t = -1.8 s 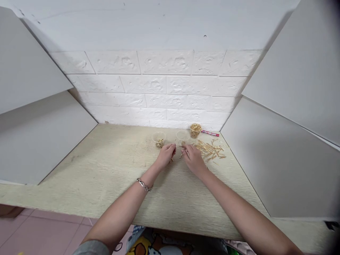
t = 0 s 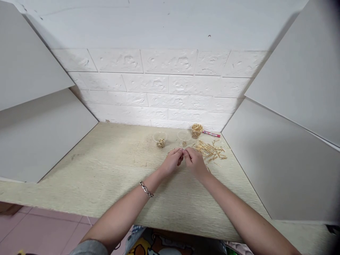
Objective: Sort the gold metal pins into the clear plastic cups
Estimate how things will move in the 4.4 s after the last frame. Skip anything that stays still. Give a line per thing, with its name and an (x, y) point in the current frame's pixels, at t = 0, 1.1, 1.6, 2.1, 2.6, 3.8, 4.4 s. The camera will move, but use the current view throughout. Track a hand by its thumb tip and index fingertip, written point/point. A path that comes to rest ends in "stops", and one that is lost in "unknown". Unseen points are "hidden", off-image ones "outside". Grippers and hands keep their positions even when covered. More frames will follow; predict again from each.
right hand: (184, 152)/(186, 159) (183, 154)/(180, 154) stops

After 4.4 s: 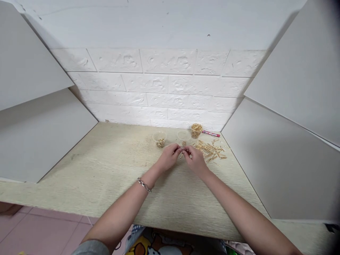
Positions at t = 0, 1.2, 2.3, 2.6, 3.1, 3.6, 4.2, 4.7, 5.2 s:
left hand: (182, 149)/(181, 154) (185, 153)/(184, 158) (185, 149)/(181, 160) (187, 151)/(184, 159) (184, 148)/(184, 159) (183, 146)/(182, 159) (181, 149)/(185, 153) (182, 150)/(186, 152) (181, 150)/(187, 150)
right hand: (184, 152)/(182, 152) (186, 146)/(188, 159) (186, 148)/(187, 161) (186, 146)/(187, 160) (184, 149)/(185, 160) (185, 150)/(185, 159) (184, 153)/(182, 157) stops

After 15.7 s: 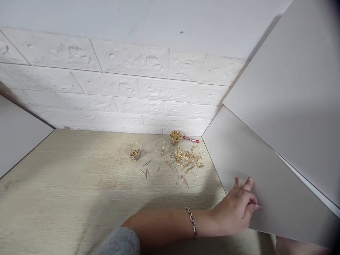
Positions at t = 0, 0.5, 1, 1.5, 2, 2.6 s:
gold metal pin: (258, 207) (206, 182) (190, 176) (187, 173) (185, 170) (184, 171)
left hand: (258, 209)/(262, 208) (205, 185)/(209, 185) (188, 175)/(190, 177) (187, 172)/(189, 175) (185, 170)/(186, 173) (185, 169)/(186, 173)

